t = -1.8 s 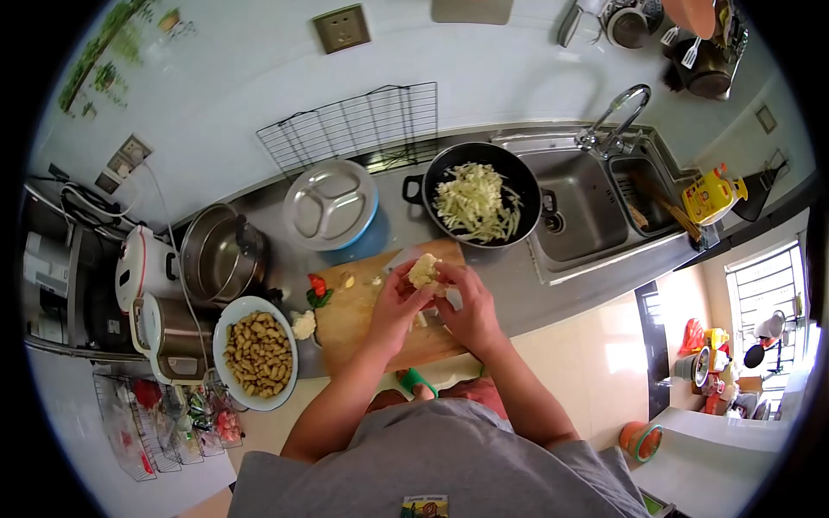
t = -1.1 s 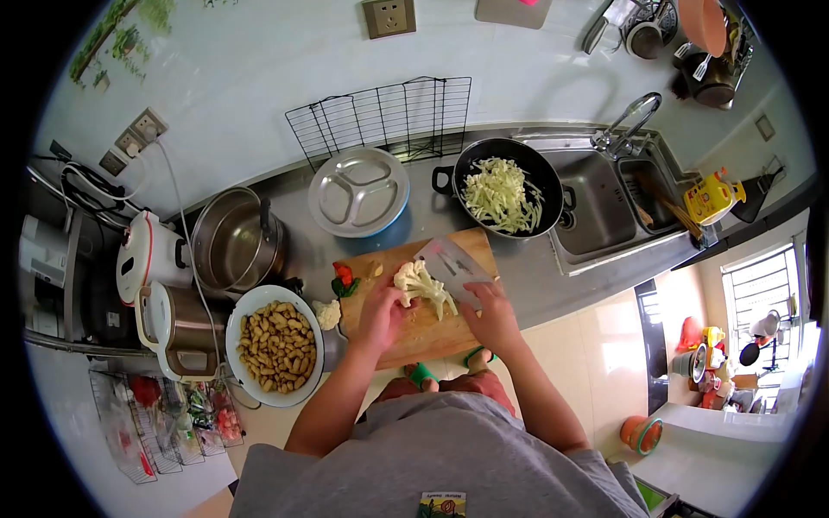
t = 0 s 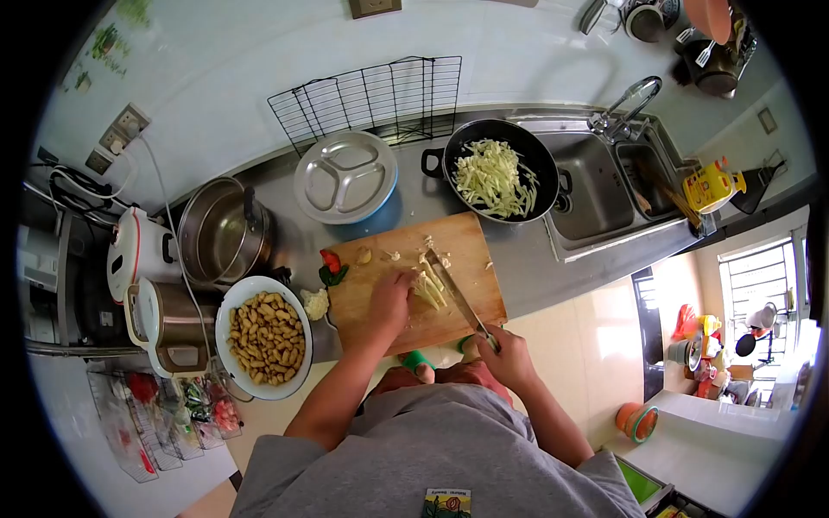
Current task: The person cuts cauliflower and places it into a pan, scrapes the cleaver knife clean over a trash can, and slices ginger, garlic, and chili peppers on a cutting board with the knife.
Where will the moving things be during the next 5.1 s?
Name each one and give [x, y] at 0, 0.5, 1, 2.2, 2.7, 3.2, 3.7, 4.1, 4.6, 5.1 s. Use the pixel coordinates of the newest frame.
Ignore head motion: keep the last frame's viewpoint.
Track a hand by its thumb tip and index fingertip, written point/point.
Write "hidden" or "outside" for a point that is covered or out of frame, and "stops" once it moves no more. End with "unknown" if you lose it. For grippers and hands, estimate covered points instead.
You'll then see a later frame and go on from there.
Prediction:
steel cleaver knife: [453, 293] [448, 315] [447, 308] [423, 323] [424, 312] [422, 323] [409, 318] [422, 316] [429, 333] [431, 321]
left hand: [410, 293]/[417, 276] [414, 301]/[420, 289] [413, 302]/[419, 290] [390, 311]/[384, 294] [383, 301]/[381, 288] [385, 306]/[383, 291] [385, 309]/[381, 297] [390, 307]/[389, 294] [393, 315]/[396, 307] [395, 315]/[394, 306]
right hand: [479, 341]/[484, 330] [481, 362]/[485, 346] [474, 346]/[478, 335] [461, 356]/[466, 348] [460, 349]/[465, 342] [466, 361]/[469, 350] [453, 357]/[454, 346] [464, 359]/[469, 348] [465, 369]/[468, 359] [466, 358]/[470, 348]

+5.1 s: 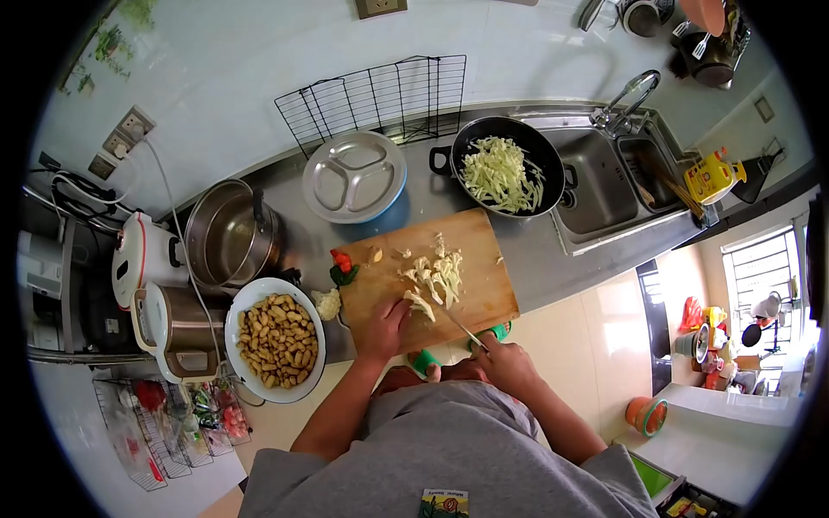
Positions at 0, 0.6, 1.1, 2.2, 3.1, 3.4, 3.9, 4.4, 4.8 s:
right hand: [481, 353]/[485, 343] [486, 363]/[487, 353] [486, 359]/[486, 348] [478, 357]/[480, 349] [491, 355]/[492, 352] [474, 342]/[477, 340] [489, 355]/[493, 354] [486, 366]/[488, 361] [478, 358]/[482, 347]

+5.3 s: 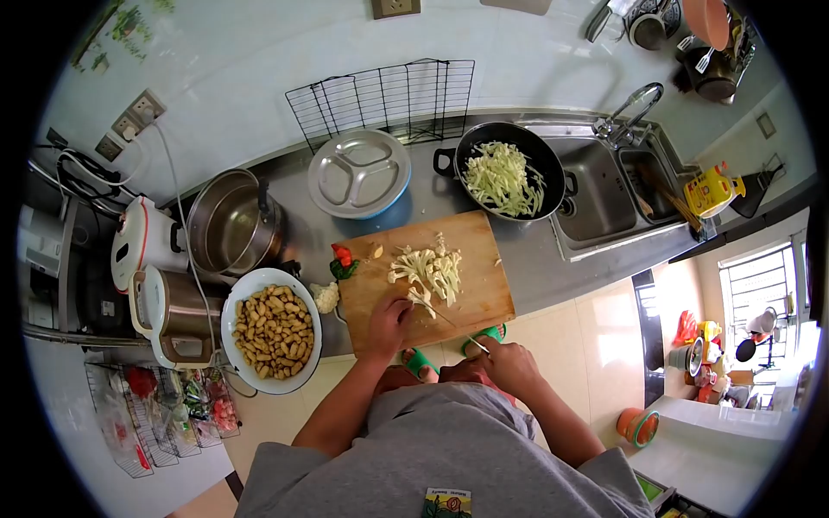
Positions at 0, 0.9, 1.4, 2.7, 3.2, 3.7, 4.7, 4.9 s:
steel cleaver knife: [444, 319] [449, 318] [454, 311] [444, 324] [433, 313] [412, 319] [455, 317] [491, 286]
left hand: [411, 310]/[410, 305] [408, 308]/[406, 303] [408, 311]/[407, 306] [409, 318]/[411, 310] [405, 312]/[409, 304] [372, 318]/[371, 309] [422, 277]/[426, 268] [415, 290]/[397, 262]
right hand: [485, 357]/[486, 347] [490, 351]/[492, 348] [491, 341]/[495, 344] [488, 362]/[491, 350] [477, 349]/[476, 340] [451, 353]/[455, 350] [506, 350]/[505, 329] [511, 336]/[514, 335]

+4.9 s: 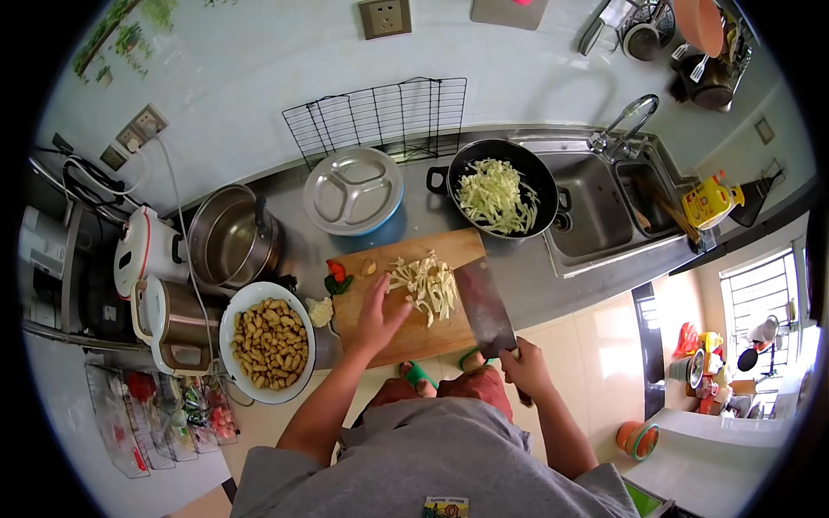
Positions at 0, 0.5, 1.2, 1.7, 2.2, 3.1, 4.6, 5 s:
steel cleaver knife: [482, 303] [463, 291] [459, 285] [536, 181] [549, 195] [424, 263] [447, 315] [438, 311]
large cauliflower floret: [426, 285] [430, 282] [438, 256] [502, 175] [496, 191] hidden hidden hidden
small cauliflower floret: [320, 311] [320, 311] [320, 311] [320, 311] [320, 311] [323, 307] [409, 290] [412, 291]
left hand: [406, 307]/[389, 279] [447, 306]/[427, 258] [457, 258]/[432, 230] [517, 178]/[501, 154] [510, 209]/[508, 191] [318, 320]/[314, 301] [401, 301]/[395, 279] [404, 303]/[401, 281]
right hand: [501, 353]/[505, 352] [473, 332]/[477, 339] [461, 319]/[467, 327] [540, 229]/[544, 239] [554, 240]/[557, 249] [446, 313]/[453, 319] [479, 351]/[480, 342] [472, 353]/[476, 348]

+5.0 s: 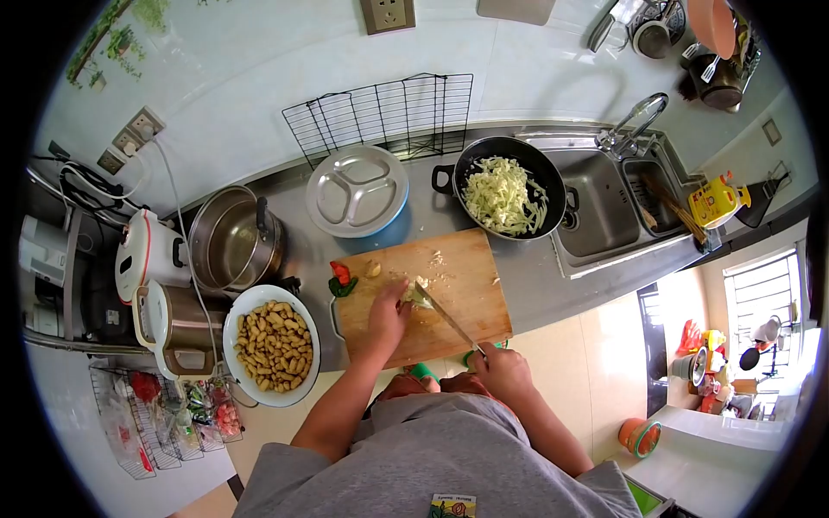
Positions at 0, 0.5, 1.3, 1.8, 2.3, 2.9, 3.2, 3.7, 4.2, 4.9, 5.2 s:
steel cleaver knife: [444, 315] [436, 317] [471, 309] [466, 306] [462, 304] [451, 303] [470, 304] [458, 312] [447, 328] [446, 323] [436, 334]
small cauliflower floret: [417, 293] [416, 291] [436, 276] [440, 292] [438, 296] [441, 289] [438, 294] [433, 295] [406, 308] stops
left hand: [409, 306]/[406, 283] [405, 306]/[404, 286] [426, 289]/[426, 264] [431, 285]/[429, 278] [431, 288]/[427, 286] [430, 288]/[424, 288] [425, 290]/[419, 291] [419, 301]/[423, 295] [400, 313]/[393, 295] [394, 317]/[388, 308] [394, 317]/[389, 305]
right hand: [479, 357]/[482, 352] [467, 363]/[470, 353] [491, 359]/[496, 349] [485, 354]/[489, 344] [481, 351]/[487, 342] [472, 341]/[475, 331] [492, 348]/[495, 344] [484, 359]/[486, 353] [478, 372]/[480, 367] [469, 365]/[473, 361] [468, 376]/[473, 368]

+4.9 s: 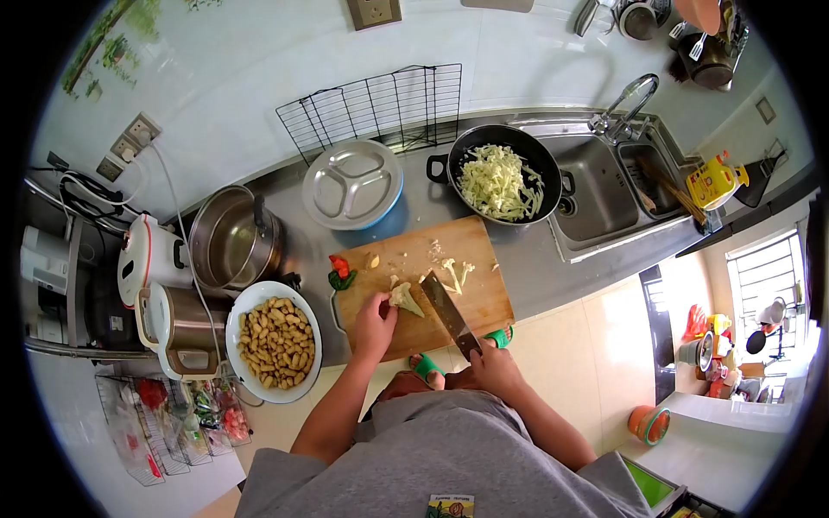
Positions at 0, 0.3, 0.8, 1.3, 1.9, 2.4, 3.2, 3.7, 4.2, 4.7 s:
steel cleaver knife: [447, 311] [437, 322] [433, 316] [437, 319] [427, 324] [447, 316] [440, 323] [428, 323] [436, 313] [433, 321]
small cauliflower floret: [405, 298] [405, 297] [405, 297] [405, 300] [402, 306] [413, 295] [418, 291] stops
right hand: [471, 352]/[476, 348] [471, 363]/[475, 356] [464, 359]/[470, 347] [472, 354]/[475, 352] [461, 369]/[465, 352] [480, 355]/[485, 354] [472, 363]/[476, 359] [461, 361]/[465, 356] [468, 352]/[473, 350] [468, 358]/[470, 350]

